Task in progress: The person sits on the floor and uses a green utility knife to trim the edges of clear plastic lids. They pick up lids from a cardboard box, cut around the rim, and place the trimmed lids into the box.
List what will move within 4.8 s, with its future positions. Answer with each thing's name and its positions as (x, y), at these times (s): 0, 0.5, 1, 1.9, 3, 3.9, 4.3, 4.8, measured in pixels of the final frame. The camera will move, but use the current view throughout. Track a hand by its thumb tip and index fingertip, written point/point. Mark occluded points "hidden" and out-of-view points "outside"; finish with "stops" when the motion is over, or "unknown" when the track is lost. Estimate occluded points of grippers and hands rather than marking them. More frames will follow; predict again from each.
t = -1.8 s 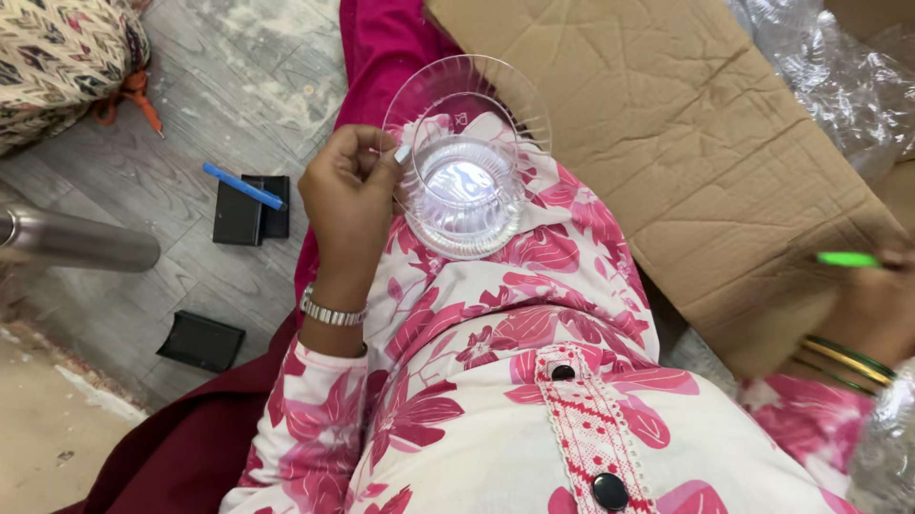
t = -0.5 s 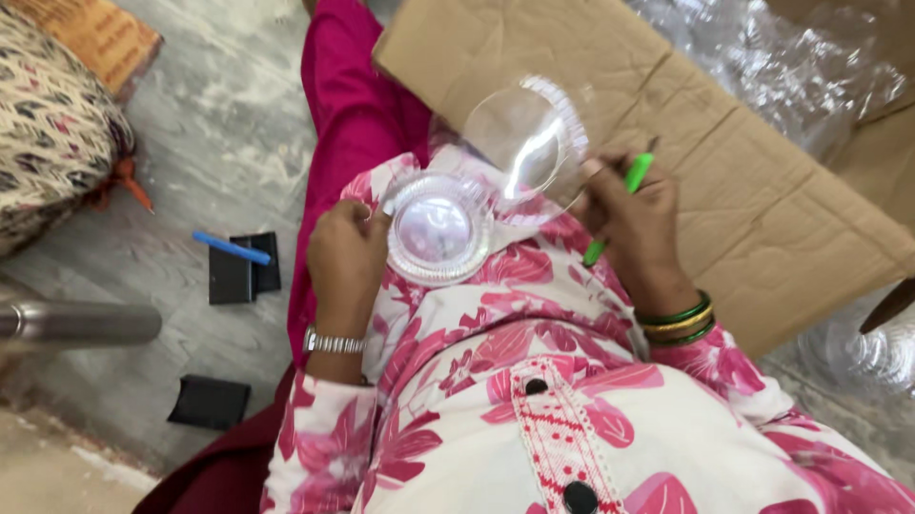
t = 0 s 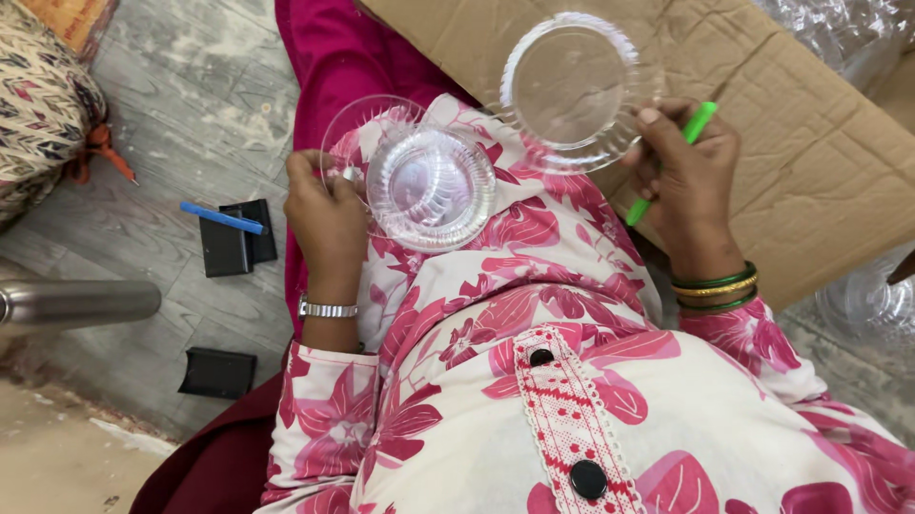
green utility knife: (672, 161) (529, 114) (506, 96) (515, 98) (646, 47) (680, 26) outside outside
clear plastic lid: (578, 90) (352, 131) (329, 130) hidden hidden hidden hidden hidden
clear plastic lid: (383, 157) (345, 136) (299, 141) hidden hidden hidden hidden hidden
stack of clear plastic lids: (432, 188) (432, 188) (446, 166) (365, 120) (318, 126) outside outside outside
left hand: (342, 173)/(328, 157) (307, 147)/(296, 140) (259, 156)/(283, 164) (281, 137)/(291, 142) (265, 154)/(238, 144) outside outside outside
right hand: (643, 116)/(641, 113) (487, 131)/(488, 116) (489, 148)/(504, 92) (466, 94)/(476, 82) (604, 4)/(625, 4) outside outside outside

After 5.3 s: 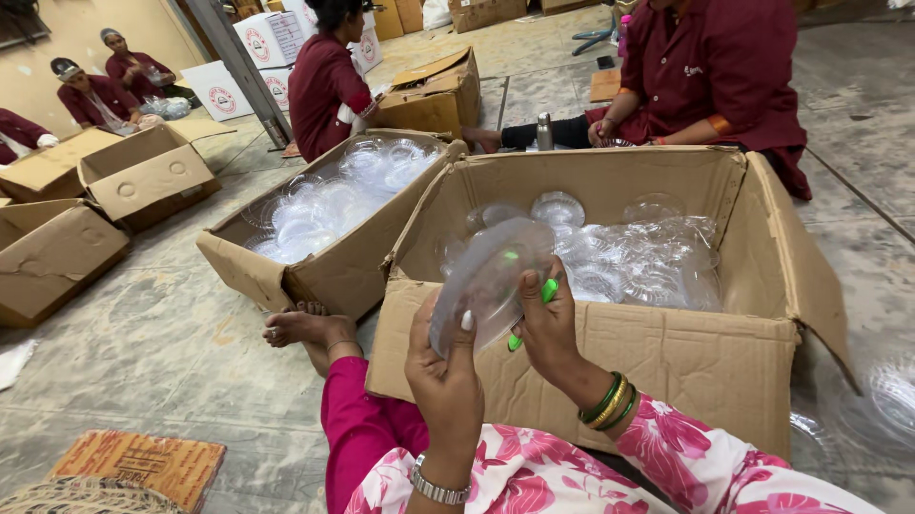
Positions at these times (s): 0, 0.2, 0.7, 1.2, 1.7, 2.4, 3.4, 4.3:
green utility knife: (535, 307) (534, 312) (539, 327) (551, 368) (499, 405) (508, 447) (532, 443) (533, 423)
stack of clear plastic lids: (490, 286) (489, 292) (480, 329) (438, 387) (458, 417) (493, 452) (507, 452) (506, 457)
left hand: (467, 318)/(451, 290) (466, 326)/(452, 298) (463, 352)/(442, 332) (419, 401)/(402, 383) (442, 429)/(427, 412) (491, 475)/(482, 462) (504, 485)/(488, 461) (505, 494)/(484, 462)
right hand: (533, 275)/(523, 266) (530, 278)/(521, 270) (521, 308)/(515, 291) (516, 361)/(518, 340) (493, 414)/(477, 385) (503, 457)/(497, 437) (525, 451)/(519, 438) (518, 437)/(517, 428)

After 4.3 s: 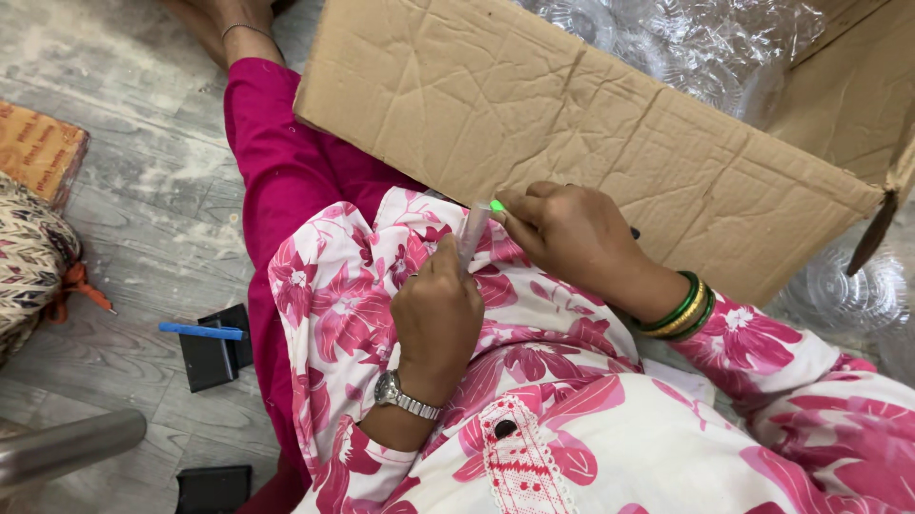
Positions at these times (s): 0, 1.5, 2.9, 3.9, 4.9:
green utility knife: (522, 213) (512, 245) (546, 211) (533, 263) (546, 232)
stack of clear plastic lids: (472, 236) (463, 242) (470, 251) (472, 260) (483, 257)
left hand: (461, 271)/(446, 235) (453, 280)/(439, 242) (442, 279)/(430, 247) (471, 269)/(465, 267) (478, 283)/(453, 223)
right hand: (500, 223)/(500, 213) (499, 255)/(495, 230) (505, 235)/(499, 220) (516, 256)/(500, 234) (517, 248)/(511, 229)

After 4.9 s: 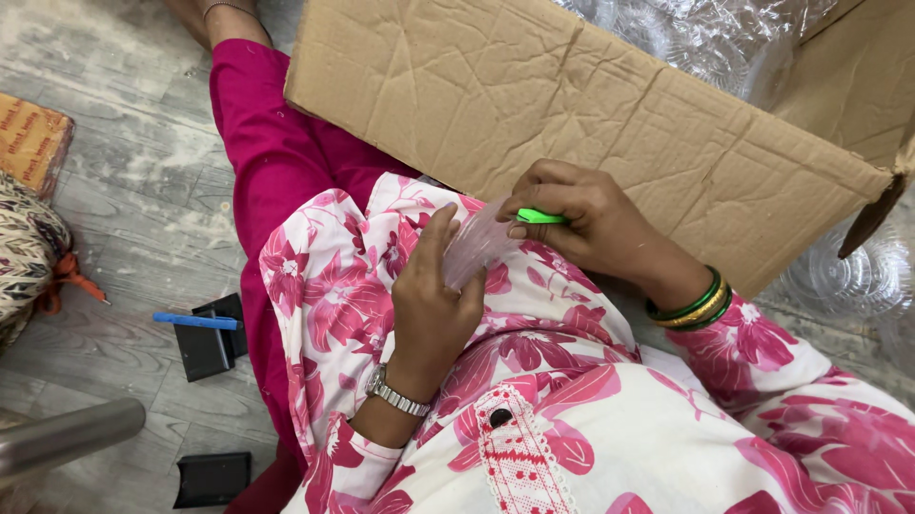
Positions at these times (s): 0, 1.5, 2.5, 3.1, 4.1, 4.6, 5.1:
green utility knife: (543, 217) (553, 185) (524, 231) (557, 205) (548, 227) (551, 164) (553, 223)
stack of clear plastic lids: (479, 243) (492, 231) (480, 214) (487, 221) (482, 225) (484, 225) (439, 236)
left hand: (475, 269)/(448, 208) (481, 255)/(472, 203) (467, 244)/(457, 197) (476, 251)/(466, 204) (472, 252)/(468, 203) (463, 248)/(459, 205) (383, 225)/(372, 183)
right hand: (514, 233)/(508, 214) (516, 212)/(518, 210) (509, 240)/(499, 204) (527, 217)/(527, 190) (517, 235)/(513, 210) (534, 170)/(531, 156) (531, 213)/(499, 205)

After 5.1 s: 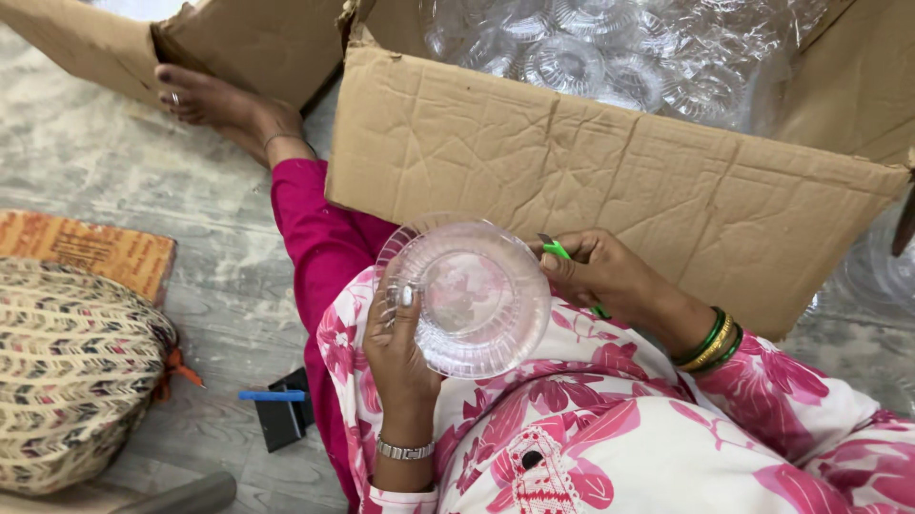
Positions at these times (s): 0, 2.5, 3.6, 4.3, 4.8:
green utility knife: (568, 268) hidden (596, 96) (583, 85) outside
thick stack of clear plastic lids: (701, 100) (701, 100) (596, 103) (600, 92) outside
left hand: (413, 293)/(400, 258) (253, 20)/(222, 18) (294, 281)/(271, 281) (305, 322)/(282, 323) (319, 300)/(293, 302)

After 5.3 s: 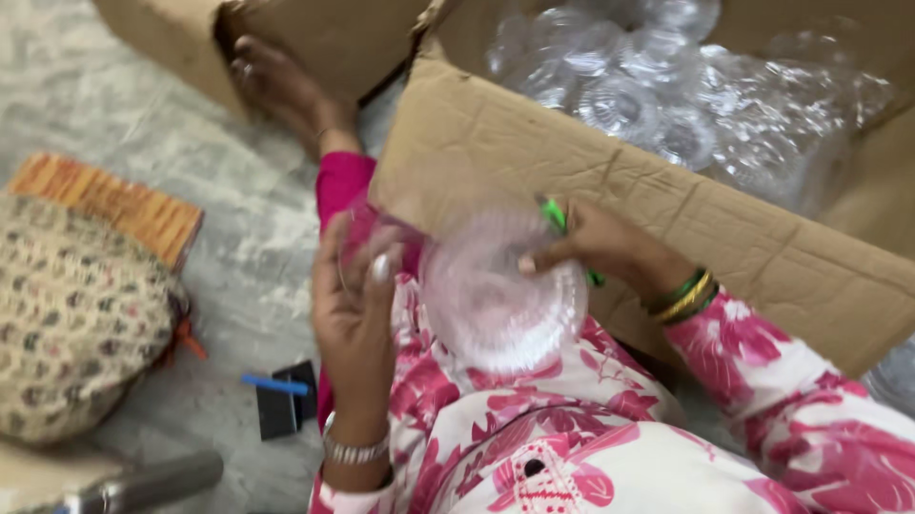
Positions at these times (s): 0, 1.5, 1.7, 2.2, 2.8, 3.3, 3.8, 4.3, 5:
green utility knife: (568, 236) (572, 330) (565, 302) (577, 317) (593, 306) (613, 292) (585, 304) (512, 324) (531, 327)
thick stack of clear plastic lids: (500, 290) (505, 321) (501, 317) (516, 327) (521, 331) (508, 332) stops
clear plastic lid: hidden hidden hidden hidden hidden (529, 291) (495, 306) (477, 310) (477, 318)
left hand: (377, 262)/(354, 218) (497, 350)/(455, 296) (482, 323)/(450, 287) (550, 392)/(472, 297) (498, 347)/(462, 314) (443, 323)/(449, 301) (436, 323)/(464, 295) (464, 337)/(462, 301) (471, 351)/(465, 323)
right hand: (530, 268)/(519, 239) (541, 342)/(536, 272) (529, 312)/(528, 262) (546, 311)/(537, 269) (559, 324)/(563, 321) (572, 278)/(573, 269) (543, 289)/(536, 281) (512, 336)/(490, 294) (500, 330)/(492, 302)

